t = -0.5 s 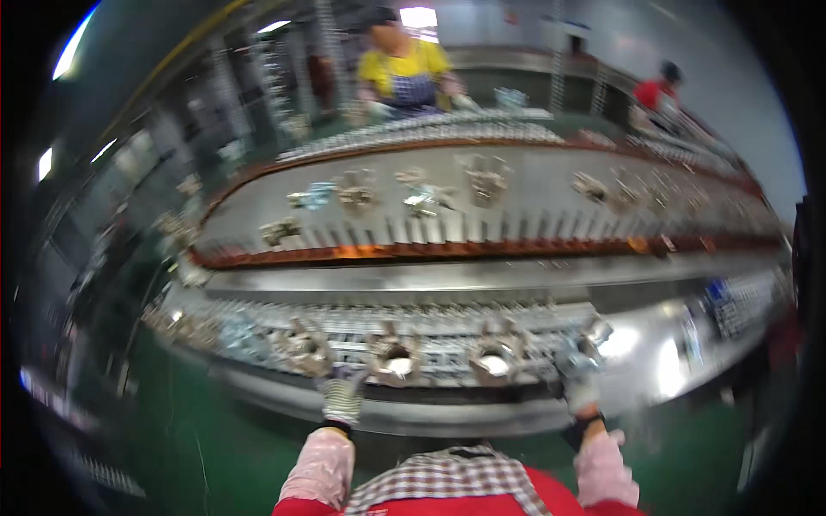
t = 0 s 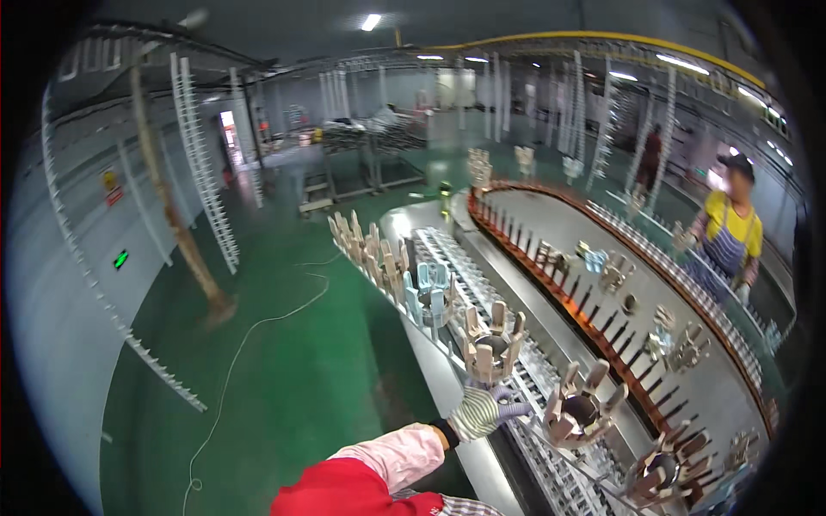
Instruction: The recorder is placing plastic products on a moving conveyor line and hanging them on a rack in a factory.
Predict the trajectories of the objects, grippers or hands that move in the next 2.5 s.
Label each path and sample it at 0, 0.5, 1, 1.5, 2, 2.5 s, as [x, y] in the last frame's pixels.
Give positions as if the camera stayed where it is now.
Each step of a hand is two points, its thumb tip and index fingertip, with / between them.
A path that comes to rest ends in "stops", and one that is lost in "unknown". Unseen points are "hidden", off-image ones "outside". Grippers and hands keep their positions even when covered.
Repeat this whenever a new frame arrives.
long white peg rack loaded with plastic parts: [478, 368] [248, 328] [124, 305] [90, 229] [82, 248] hidden
left hand: [514, 415]/[522, 404] [258, 344]/[254, 334] [123, 291]/[121, 289] [86, 207]/[90, 208] [86, 256]/[84, 254] [106, 280]/[109, 275]
right hand: outside [626, 509]/[645, 478] [383, 474]/[418, 449] [286, 366]/[315, 352] [285, 337]/[307, 326] [259, 321]/[273, 311]

